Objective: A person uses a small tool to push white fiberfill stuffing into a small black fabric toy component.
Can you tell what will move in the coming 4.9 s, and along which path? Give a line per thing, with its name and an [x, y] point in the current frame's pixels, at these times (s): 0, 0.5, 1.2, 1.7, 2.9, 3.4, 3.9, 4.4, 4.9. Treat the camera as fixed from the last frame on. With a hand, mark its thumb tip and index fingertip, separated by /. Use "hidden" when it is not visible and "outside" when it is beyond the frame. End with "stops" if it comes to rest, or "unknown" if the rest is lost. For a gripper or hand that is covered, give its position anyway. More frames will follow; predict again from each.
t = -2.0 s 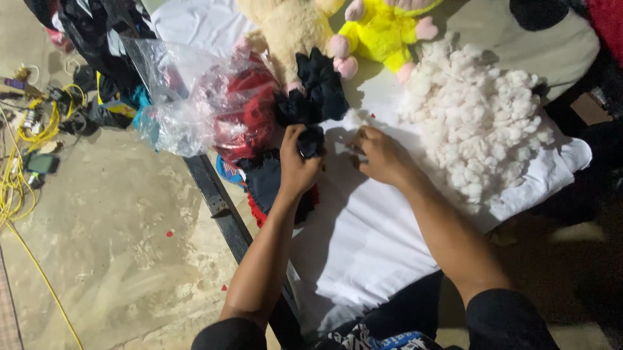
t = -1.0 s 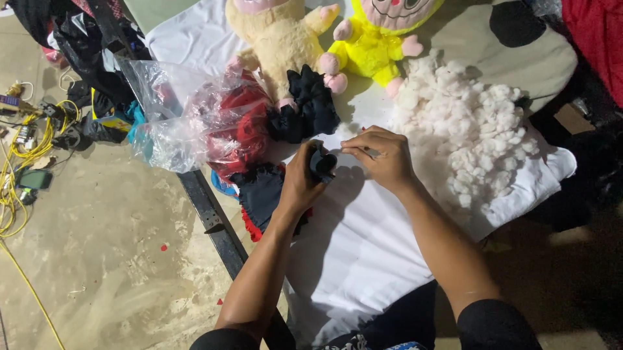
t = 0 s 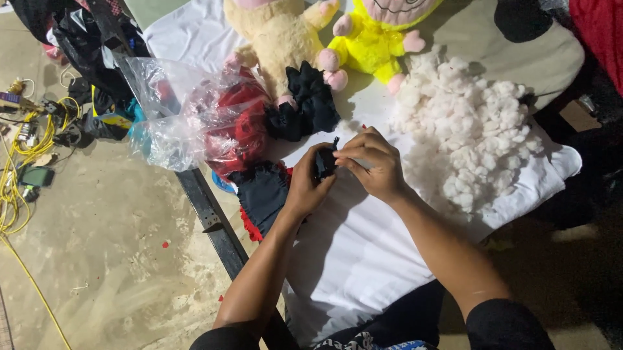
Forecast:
small black fabric toy part: [324, 162] [328, 167] stops
left hand: [332, 176]/[331, 145] [337, 180]/[332, 147] [338, 179]/[332, 155] stops
right hand: [335, 158]/[336, 158] [344, 164]/[348, 168] [361, 160]/[343, 150] [340, 200]/[334, 180] [334, 199]/[336, 183] [332, 195]/[337, 182] [333, 190]/[341, 183] [337, 192]/[341, 183] [331, 186]/[341, 179]

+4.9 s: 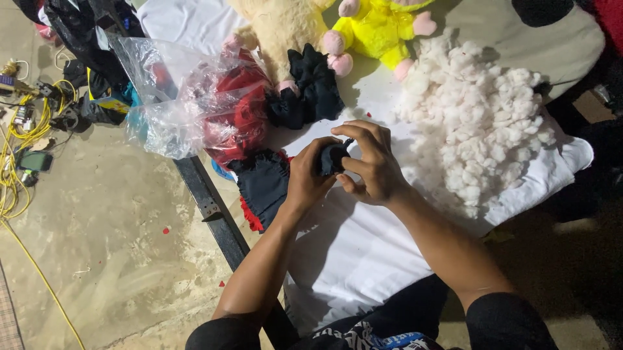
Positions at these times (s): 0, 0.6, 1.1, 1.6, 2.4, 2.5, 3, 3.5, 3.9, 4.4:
small black fabric toy part: [331, 159] [333, 159] [315, 149] [311, 148] [318, 149] [320, 150] [330, 156] [330, 159] [332, 168] [330, 161]
left hand: [343, 171]/[338, 142] [343, 171]/[339, 144] [327, 157]/[319, 131] [321, 153]/[311, 126] [327, 158]/[320, 131] [329, 159]/[322, 133] [341, 166]/[336, 142] [341, 167]/[337, 145] [340, 166]/[343, 150] [336, 167]/[336, 145]
right hand: [334, 176]/[345, 169] [332, 181]/[343, 171] [372, 128]/[365, 122] [353, 156]/[350, 144] [350, 139]/[348, 139] [354, 133]/[352, 132] [348, 146]/[358, 140] [374, 155]/[354, 140] [357, 177]/[351, 155] [330, 187]/[343, 171]

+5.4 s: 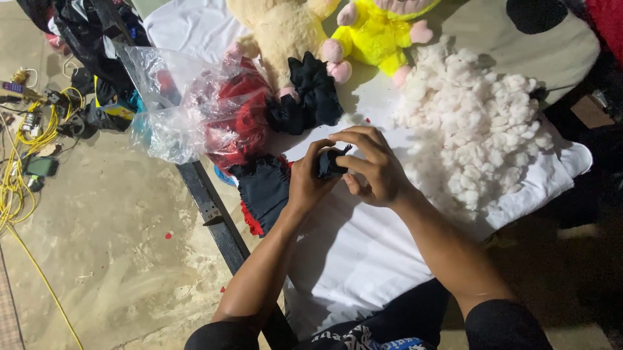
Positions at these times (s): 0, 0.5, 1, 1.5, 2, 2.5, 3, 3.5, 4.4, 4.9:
right hand: [342, 177]/[341, 168] [335, 177]/[341, 166] [332, 180]/[339, 166] [329, 183]/[337, 170] [336, 178]/[343, 173] [337, 181]/[343, 175] [359, 153]/[351, 154] [350, 186]/[354, 179] [358, 155]/[344, 156] [349, 152]/[354, 152]

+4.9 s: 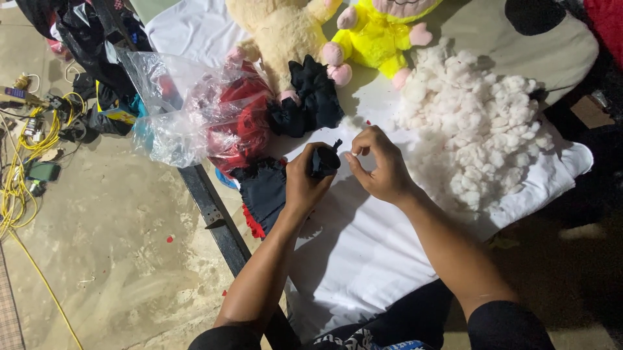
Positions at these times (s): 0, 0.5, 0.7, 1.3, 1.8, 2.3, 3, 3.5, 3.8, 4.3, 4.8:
right hand: [347, 152]/[353, 152] [348, 146]/[339, 149] [354, 143]/[347, 142] [358, 147]/[350, 142] [354, 150]/[356, 152] [356, 148]/[347, 149] [343, 150]/[343, 153] [344, 150]/[339, 147] [364, 151]/[348, 145] [326, 175]/[337, 166] [326, 175]/[335, 169]

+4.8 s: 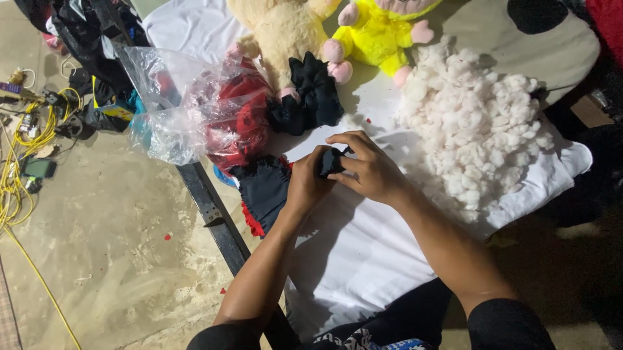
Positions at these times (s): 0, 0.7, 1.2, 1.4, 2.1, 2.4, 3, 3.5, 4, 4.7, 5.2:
small black fabric toy part: [331, 161] [333, 162] [334, 163] [335, 165] [333, 164] [319, 156] [313, 156] [315, 159] [316, 160] [319, 157] [315, 153]
left hand: [332, 177]/[335, 152] [333, 178]/[334, 154] [333, 179]/[337, 153] [335, 179]/[338, 155] [336, 179]/[338, 155] [332, 165]/[326, 144] [331, 152]/[318, 143] [333, 154]/[320, 144] [335, 155]/[321, 145] [335, 162]/[325, 145] [331, 162]/[319, 137]
right hand: [328, 173]/[337, 168] [330, 175]/[338, 169] [330, 177]/[341, 168] [333, 172]/[341, 171] [332, 176]/[341, 171] [384, 148]/[348, 135] [347, 182]/[354, 178] [357, 178]/[354, 178] [344, 171]/[345, 175] [347, 164]/[342, 162] [336, 162]/[340, 157]

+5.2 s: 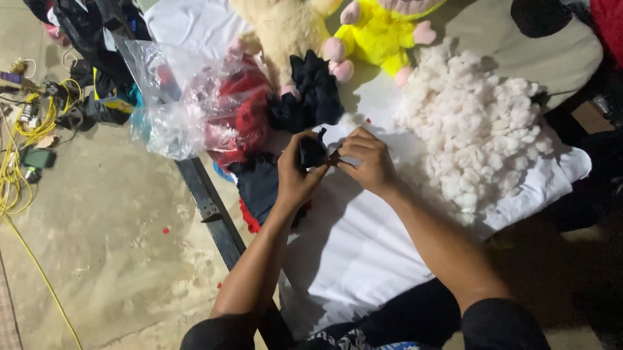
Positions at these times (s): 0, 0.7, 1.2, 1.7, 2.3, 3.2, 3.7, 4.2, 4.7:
small black fabric toy part: [311, 152] [326, 154] [328, 158] [332, 162] [333, 162] [328, 157] [311, 149] [323, 161] [318, 157]
small tuft of white fiberfill: [350, 122] [350, 122] [350, 122] [350, 122] [350, 122] [350, 122] [352, 123] [336, 133] [337, 140]
left hand: [327, 161]/[316, 136] [333, 167]/[331, 141] [336, 172]/[336, 146] [339, 176]/[340, 148] [339, 175]/[341, 148] [336, 173]/[331, 140] [322, 162]/[314, 132] [342, 157]/[331, 151] [334, 151]/[325, 147]
right hand: [333, 161]/[337, 156] [339, 145]/[333, 148] [337, 150]/[343, 151] [336, 151]/[341, 151] [336, 155]/[338, 154] [374, 131]/[372, 118] [356, 134]/[362, 120] [348, 139]/[347, 141] [355, 136]/[353, 135]

